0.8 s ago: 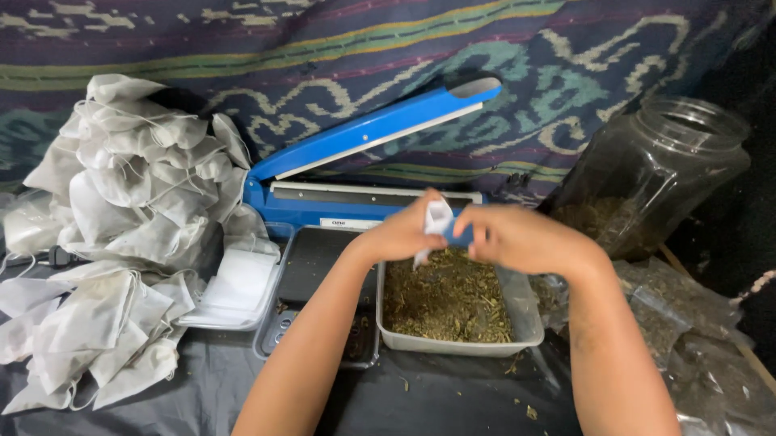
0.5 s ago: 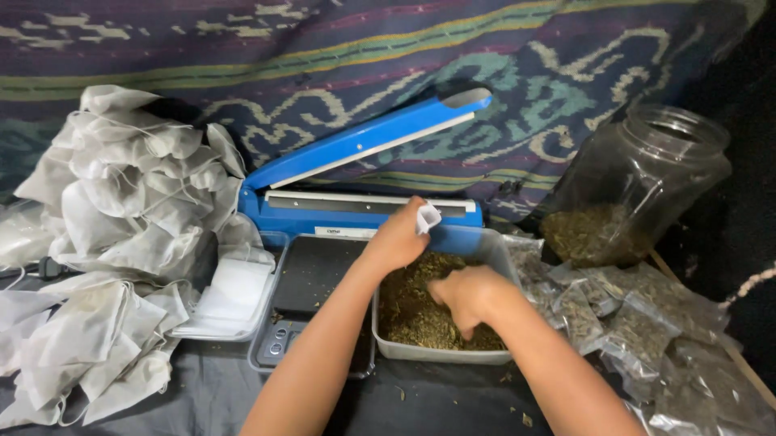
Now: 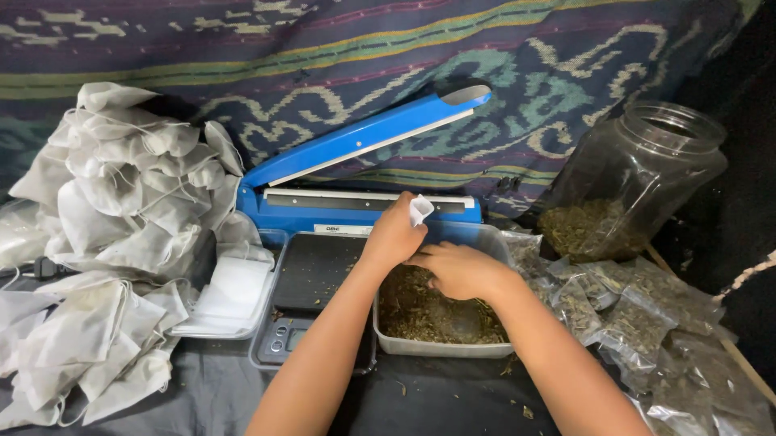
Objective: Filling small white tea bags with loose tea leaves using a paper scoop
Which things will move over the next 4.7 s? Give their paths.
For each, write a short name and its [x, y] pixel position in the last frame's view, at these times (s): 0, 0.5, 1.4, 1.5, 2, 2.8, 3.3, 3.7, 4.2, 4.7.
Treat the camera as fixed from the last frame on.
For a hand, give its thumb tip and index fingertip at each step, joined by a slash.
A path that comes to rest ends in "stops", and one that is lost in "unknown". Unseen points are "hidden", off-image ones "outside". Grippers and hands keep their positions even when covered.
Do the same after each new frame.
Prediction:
small white tea bag: [420, 211] [416, 210] [418, 211] [418, 211] [420, 212] [431, 256] [418, 223] [426, 227] [425, 231] [430, 246]
left hand: [421, 226]/[417, 205] [419, 227]/[411, 204] [423, 226]/[413, 208] [426, 224]/[415, 208] [431, 224]/[419, 211] [445, 280]/[447, 243] [430, 242]/[432, 220] [435, 249]/[441, 236] [439, 250]/[438, 234] [441, 274]/[444, 254]
right hand: [430, 283]/[411, 264] [465, 314]/[463, 297] [444, 341]/[408, 322] [424, 332]/[398, 313] [416, 337]/[404, 329] [444, 252]/[435, 239] [439, 308]/[412, 291] [421, 333]/[405, 319] [431, 320]/[420, 314] [451, 241]/[437, 232]

